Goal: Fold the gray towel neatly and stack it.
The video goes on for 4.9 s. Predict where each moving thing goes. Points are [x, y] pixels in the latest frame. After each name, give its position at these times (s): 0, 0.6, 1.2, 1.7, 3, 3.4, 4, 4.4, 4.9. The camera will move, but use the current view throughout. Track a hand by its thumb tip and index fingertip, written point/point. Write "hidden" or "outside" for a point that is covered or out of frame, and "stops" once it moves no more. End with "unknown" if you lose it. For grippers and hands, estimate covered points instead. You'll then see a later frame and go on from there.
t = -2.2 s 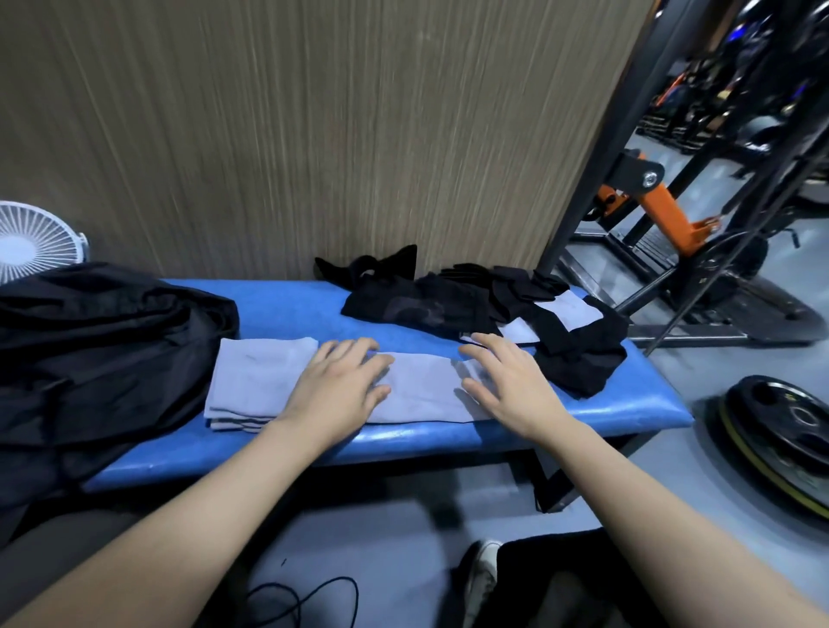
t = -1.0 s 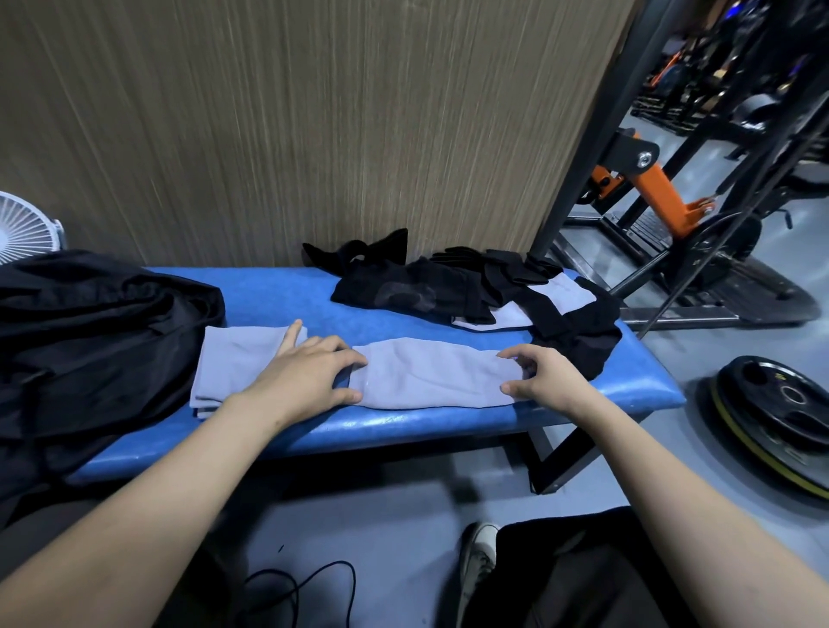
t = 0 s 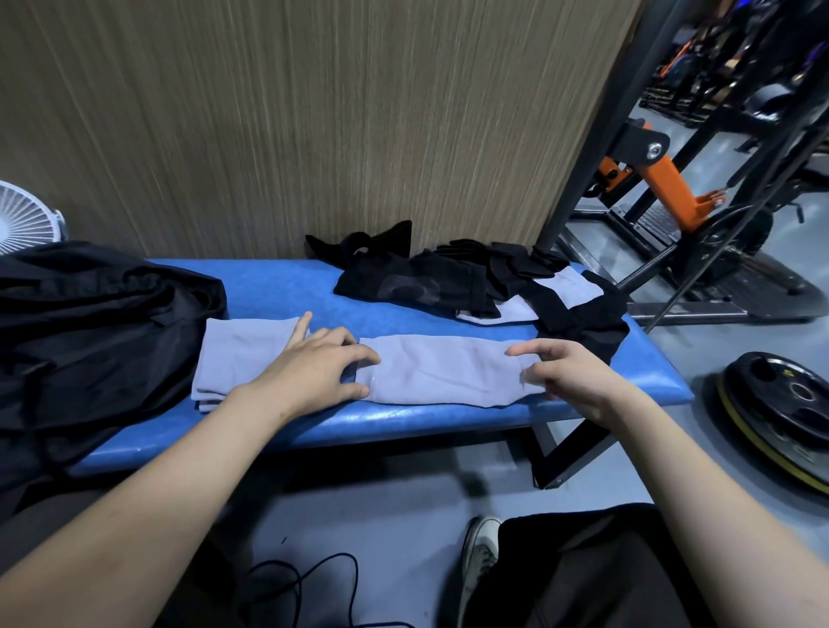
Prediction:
gray fabric sleeve: [447, 370] [459, 363] [411, 369] [404, 367] [422, 350] [365, 323] [259, 352] [264, 350] [267, 354]
left hand: [372, 383]/[382, 352] [388, 380]/[394, 349] [387, 382]/[389, 345] [371, 355]/[385, 354] [385, 363]/[402, 335] [328, 324]/[338, 305] [218, 358]/[227, 336] [223, 356]/[234, 321] [241, 358]/[241, 309]
right hand: [529, 381]/[510, 361] [515, 341]/[503, 318] [407, 357]/[397, 323] [414, 349]/[409, 340] [453, 363]/[442, 339] [393, 344]/[388, 305] [290, 366]/[286, 334] [291, 372]/[288, 331] [284, 373]/[283, 324]

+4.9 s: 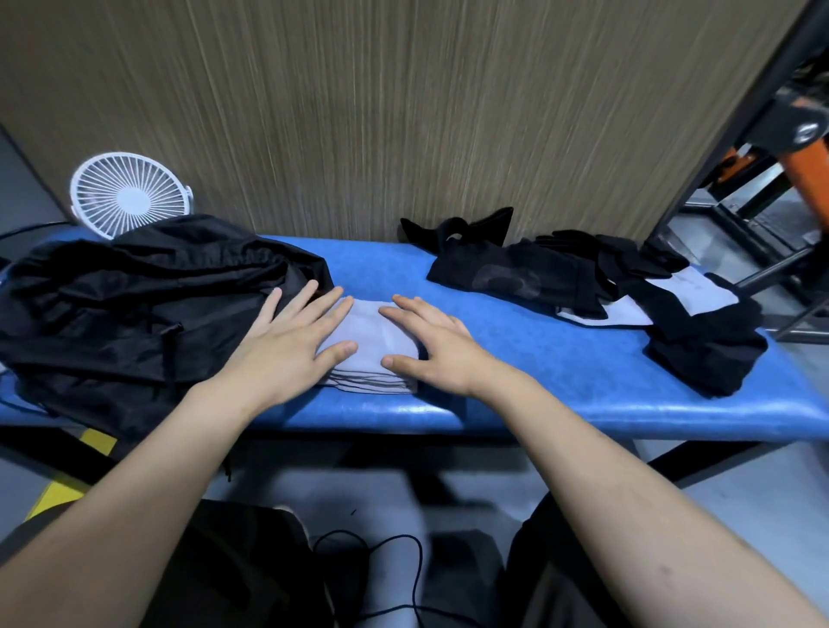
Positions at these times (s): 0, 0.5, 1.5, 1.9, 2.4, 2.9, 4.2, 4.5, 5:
gray fabric sleeve: [666, 295] [666, 295] [666, 295] [666, 295] [642, 298] [627, 279] [548, 348] [535, 360] [545, 383]
left hand: [351, 339]/[347, 290] [359, 327]/[354, 298] [581, 327]/[583, 307] [595, 327]/[583, 305] [594, 302]/[596, 286] [609, 276]/[622, 249] [487, 356]/[505, 346] [473, 372]/[494, 360] [475, 384]/[484, 364]
right hand: [384, 358]/[384, 308] [393, 351]/[393, 306] [624, 346]/[628, 325] [614, 344]/[625, 311] [645, 318]/[655, 288] [680, 314]/[705, 257] [616, 386]/[619, 342] [615, 384]/[612, 342] [626, 427]/[621, 392]

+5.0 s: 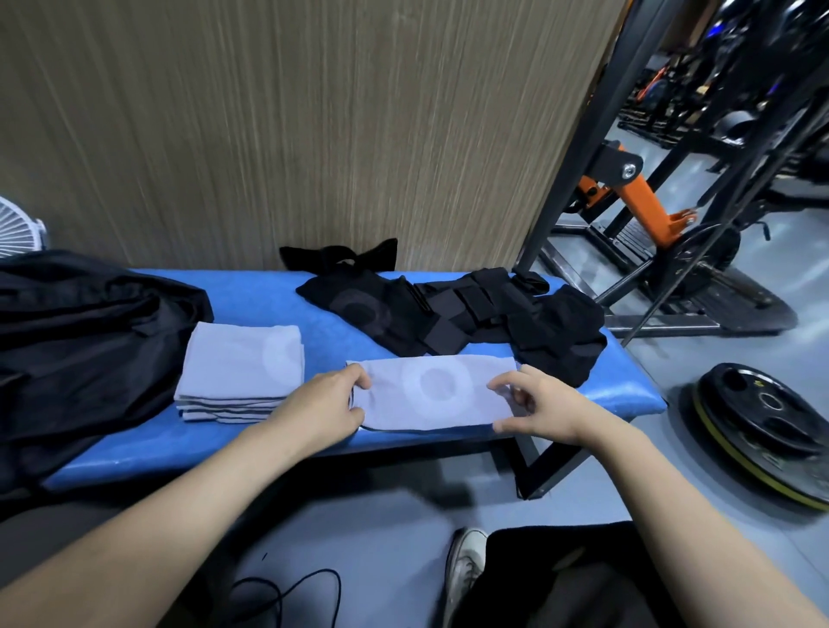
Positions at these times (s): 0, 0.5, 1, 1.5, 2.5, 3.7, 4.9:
gray fabric sleeve: [434, 391] [439, 393] [444, 390] [442, 389] [455, 387] [411, 398] [441, 381]
left hand: [359, 399]/[369, 379] [399, 421]/[402, 371] [404, 423]/[408, 367] [402, 424]/[407, 367] [392, 400]/[387, 359] [391, 390]/[391, 359] [411, 383]/[423, 351]
right hand: [494, 421]/[491, 392] [495, 406]/[489, 378] [512, 429]/[497, 371] [528, 388]/[508, 377] [538, 372]/[506, 350] [413, 396]/[395, 367] [467, 394]/[459, 360]

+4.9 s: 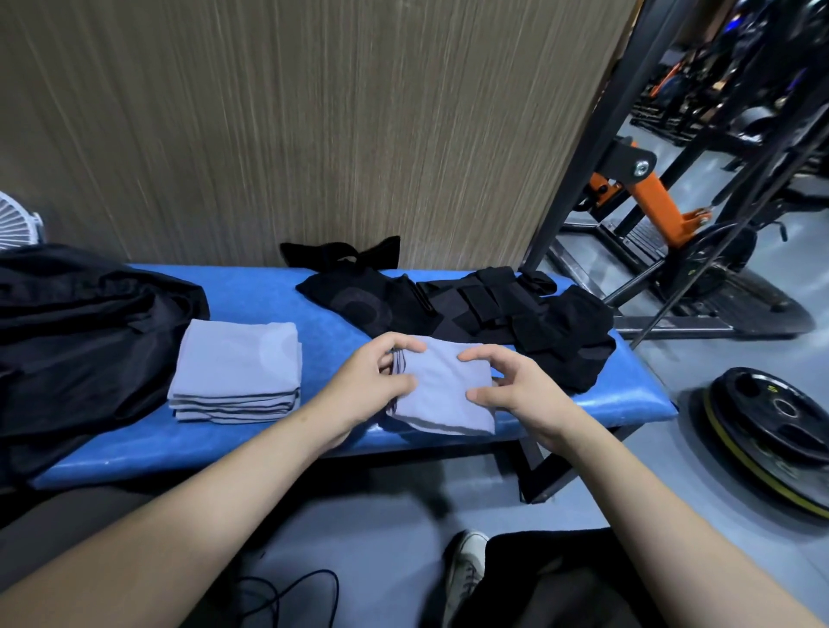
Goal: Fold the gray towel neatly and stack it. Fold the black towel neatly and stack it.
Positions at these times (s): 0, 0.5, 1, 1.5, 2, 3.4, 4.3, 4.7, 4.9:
gray fabric sleeve: [442, 385] [310, 334] [229, 347] [226, 349] [212, 347] [189, 359] stops
left hand: [410, 386]/[424, 353] [284, 328]/[288, 295] [212, 353]/[214, 323] [214, 341]/[211, 301] [230, 359]/[235, 321] [154, 367]/[166, 320] [238, 313]/[242, 294] [333, 280]/[329, 259] [341, 287]/[335, 266]
right hand: [469, 399]/[461, 363] [344, 351]/[345, 312] [276, 359]/[276, 325] [289, 345]/[291, 316] [251, 350]/[276, 318] [200, 381]/[212, 327] [275, 347]/[285, 311] [387, 337]/[399, 304] [388, 345]/[400, 302]

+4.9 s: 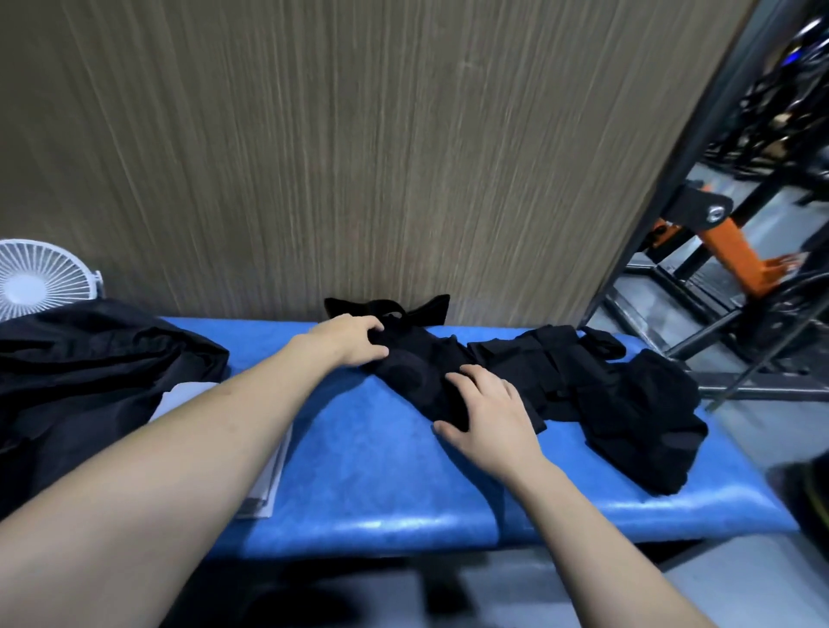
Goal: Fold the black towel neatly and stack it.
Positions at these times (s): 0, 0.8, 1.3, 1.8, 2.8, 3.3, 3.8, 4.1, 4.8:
black fabric sleeve with gray ring: [414, 369] [412, 360] [410, 420] [443, 490] [438, 467] [439, 474] [463, 479] [453, 484] [388, 488]
left hand: [385, 350]/[379, 325] [367, 321]/[386, 312] [360, 366]/[381, 358] [373, 495]/[370, 456] [382, 503]/[394, 445] [379, 493]/[390, 445] [380, 504]/[379, 440] [380, 504]/[359, 432] [379, 512]/[356, 432]
right hand: [435, 421]/[449, 370] [449, 392]/[452, 388] [490, 445]/[483, 437] [511, 527]/[508, 507] [508, 472]/[497, 429] [523, 489]/[515, 467] [555, 484]/[538, 450] [522, 462]/[512, 426] [373, 478]/[360, 443]

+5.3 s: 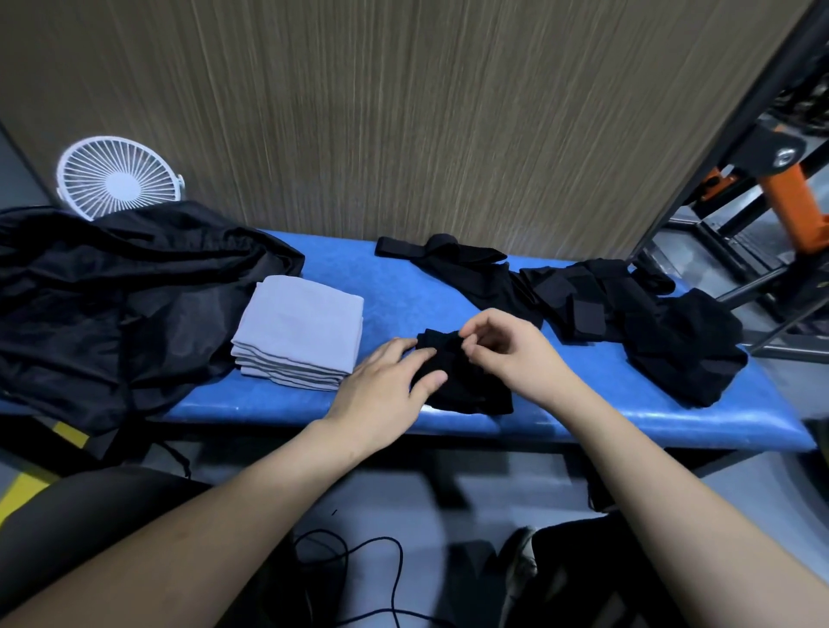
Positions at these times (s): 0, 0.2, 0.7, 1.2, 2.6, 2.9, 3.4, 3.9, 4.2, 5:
black fabric sleeve with gray ring: [464, 377] [465, 372] [473, 374] [473, 374] [413, 355] [411, 350] [401, 358] stops
black fabric sleeve: [690, 351] [690, 351] [690, 351] [690, 351] [690, 351] [690, 351] [690, 351] [690, 351] [690, 351] [632, 382]
left hand: [440, 371]/[434, 338] [433, 376]/[432, 340] [450, 366]/[460, 330] [452, 377]/[452, 329] [387, 394]/[395, 372] [399, 370]/[419, 325] [465, 378]/[460, 346] [586, 401]/[570, 374] [628, 408]/[615, 384] [630, 377]/[617, 389]
right hand: [470, 349]/[465, 337] [490, 382]/[484, 353] [490, 398]/[493, 337] [492, 405]/[504, 338] [423, 384]/[430, 330] [419, 380]/[424, 329] [486, 393]/[483, 348] [624, 391]/[626, 372] [673, 406]/[684, 380] [639, 419]/[645, 409]

